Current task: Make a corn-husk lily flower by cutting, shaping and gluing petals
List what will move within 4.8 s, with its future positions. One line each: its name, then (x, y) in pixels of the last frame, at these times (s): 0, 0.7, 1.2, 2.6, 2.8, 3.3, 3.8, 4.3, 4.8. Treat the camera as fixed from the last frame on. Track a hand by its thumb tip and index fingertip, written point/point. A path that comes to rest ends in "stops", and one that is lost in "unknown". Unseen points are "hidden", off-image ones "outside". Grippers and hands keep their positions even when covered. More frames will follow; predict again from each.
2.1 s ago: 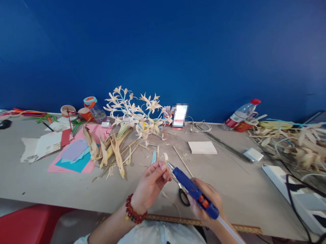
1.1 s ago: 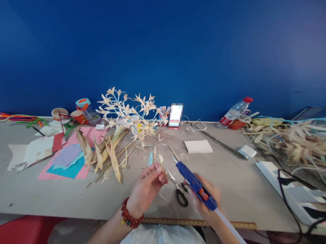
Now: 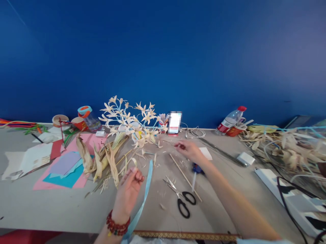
small corn-husk lily flower: (134, 163) (141, 165) (161, 165) (165, 169) (165, 169) (166, 169) stops
curled corn-husk petal: hidden (168, 140) (174, 167) (176, 174) (177, 174) (174, 175) (172, 175) (171, 174) (172, 172)
left hand: (135, 168)/(133, 174) (142, 170)/(141, 175) (162, 171)/(161, 177) (165, 174)/(163, 181) (165, 175)/(164, 181) (166, 174)/(165, 183) stops
right hand: (177, 148)/(176, 148) (166, 140)/(167, 141) (175, 168)/(180, 161) (176, 172)/(178, 172) (175, 171)/(177, 172) (173, 173)/(174, 175) (173, 172)/(172, 175) (173, 173)/(171, 173) (172, 173)/(171, 170)

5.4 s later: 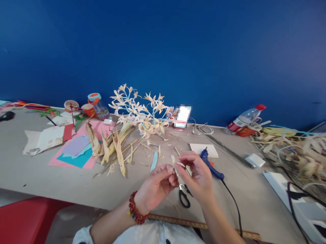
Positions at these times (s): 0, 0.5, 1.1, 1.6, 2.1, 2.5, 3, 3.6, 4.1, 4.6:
blue hot glue gun: (208, 163) (208, 163) (208, 163) (208, 163) (207, 163) (204, 163) (213, 159) (201, 193) (189, 189) (188, 192)
small corn-husk lily flower: (174, 163) (176, 166) (174, 166) (167, 164) (162, 161) (163, 162) (163, 161) (164, 155) (164, 157) (166, 157)
curled corn-husk petal: (180, 164) (182, 169) (179, 170) (172, 166) (168, 163) (170, 165) (170, 163) (171, 155) (171, 156) (173, 158)
left hand: (173, 168)/(171, 175) (173, 171)/(173, 176) (172, 171)/(172, 178) (163, 167)/(163, 172) (157, 164)/(158, 169) (159, 166)/(159, 169) (159, 165)/(159, 169) (162, 160)/(161, 167) (162, 162)/(162, 168) (163, 162)/(162, 169)
right hand: (179, 164)/(180, 160) (178, 168)/(177, 167) (179, 173)/(178, 171) (176, 173)/(175, 174) (210, 170)/(207, 164) (213, 173)/(208, 162) (218, 166)/(215, 158) (190, 196)/(188, 186) (187, 193)/(183, 184) (188, 192)/(186, 186)

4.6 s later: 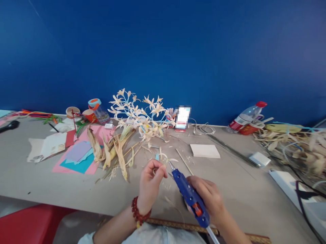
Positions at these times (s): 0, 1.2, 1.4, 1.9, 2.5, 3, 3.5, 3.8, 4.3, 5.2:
blue hot glue gun: (190, 195) (190, 200) (192, 202) (192, 200) (193, 199) (192, 201) (194, 202) (202, 174) (208, 168) (207, 172)
small corn-husk lily flower: (167, 160) (170, 163) (171, 162) (171, 162) (170, 162) (170, 162) (169, 161) (159, 161) (144, 160) (153, 159)
curled corn-husk petal: (173, 160) (177, 163) (177, 163) (177, 163) (177, 162) (176, 162) (175, 161) (166, 161) (149, 158) (160, 160)
left hand: (164, 165)/(163, 172) (169, 167)/(166, 176) (168, 167)/(165, 176) (169, 167)/(165, 176) (168, 166)/(165, 176) (168, 166)/(166, 175) (166, 165)/(164, 174) (157, 165)/(155, 174) (142, 166)/(142, 172) (151, 165)/(150, 173)
right hand: (190, 195)/(188, 189) (196, 189)/(192, 189) (196, 189)/(193, 190) (196, 189)/(194, 191) (199, 187)/(195, 193) (198, 187)/(196, 193) (198, 189)/(194, 192) (205, 179)/(202, 173) (215, 174)/(210, 164) (166, 142)/(167, 141)

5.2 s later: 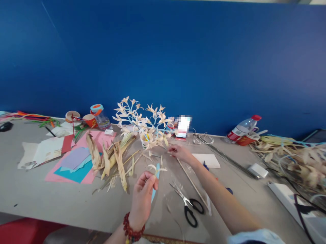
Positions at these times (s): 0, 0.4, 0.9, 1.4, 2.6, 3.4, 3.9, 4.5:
small corn-husk lily flower: (156, 169) (167, 170) (174, 174) (174, 175) (175, 176) (176, 177) (178, 180) (176, 189)
curled corn-husk petal: (163, 169) (173, 170) hidden hidden hidden hidden hidden hidden
curled corn-husk petal: (169, 152) (191, 170) (187, 182) (183, 182) (181, 182) (182, 182) (181, 184) (176, 199)
left hand: (155, 175)/(153, 184) (165, 175)/(163, 184) (172, 179)/(171, 189) (172, 180)/(170, 189) (172, 181)/(171, 190) (174, 182)/(173, 190) (175, 182)/(173, 191) (171, 186)/(173, 190)
right hand: (167, 150)/(168, 150) (189, 170)/(190, 171) (184, 179)/(184, 181) (181, 178)/(182, 181) (181, 180)/(181, 175) (184, 181)/(183, 176) (184, 181)/(182, 175) (191, 191)/(189, 183)

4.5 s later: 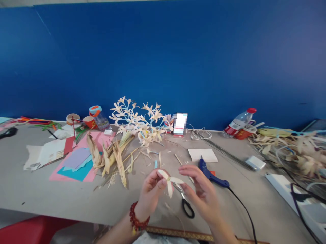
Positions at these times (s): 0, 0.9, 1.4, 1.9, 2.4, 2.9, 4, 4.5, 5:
blue hot glue gun: (207, 172) (207, 172) (207, 172) (207, 172) (207, 172) (206, 173) (213, 197) (200, 196) (200, 198)
small corn-husk lily flower: (170, 180) (173, 173) (175, 173) (174, 173) (168, 174) (166, 177) (167, 168) stops
left hand: (165, 177)/(167, 182) (173, 177)/(171, 184) (174, 177)/(174, 180) (172, 178)/(174, 179) (167, 179)/(170, 183) (164, 180)/(167, 184) (168, 174)/(167, 178) (168, 175)/(167, 179) (168, 175)/(167, 181)
right hand: (184, 181)/(182, 175) (175, 178)/(175, 180) (177, 178)/(179, 182) (176, 176)/(177, 183) (184, 182)/(182, 182) (215, 180)/(208, 167) (204, 200)/(198, 194) (194, 199)/(192, 198) (194, 199)/(193, 198)

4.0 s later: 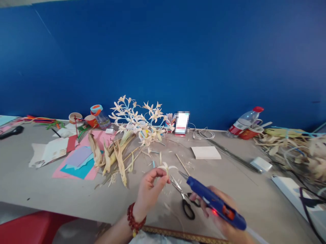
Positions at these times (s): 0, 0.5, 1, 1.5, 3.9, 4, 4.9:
blue hot glue gun: (214, 201) (200, 200) (200, 201) (199, 202) (209, 166) stops
small corn-husk lily flower: (167, 169) (167, 169) (168, 170) (168, 170) (60, 176) (72, 171) (155, 165)
left hand: (167, 175)/(167, 179) (167, 176)/(166, 180) (167, 176)/(167, 182) (167, 177)/(166, 181) (71, 176)/(70, 173) (81, 175)/(80, 175) (155, 171)/(154, 176)
right hand: (204, 203)/(198, 197) (194, 201)/(192, 201) (194, 202)/(193, 201) (195, 203)/(192, 202) (194, 146)/(193, 150) (186, 143)/(186, 144) (170, 147)/(172, 148)

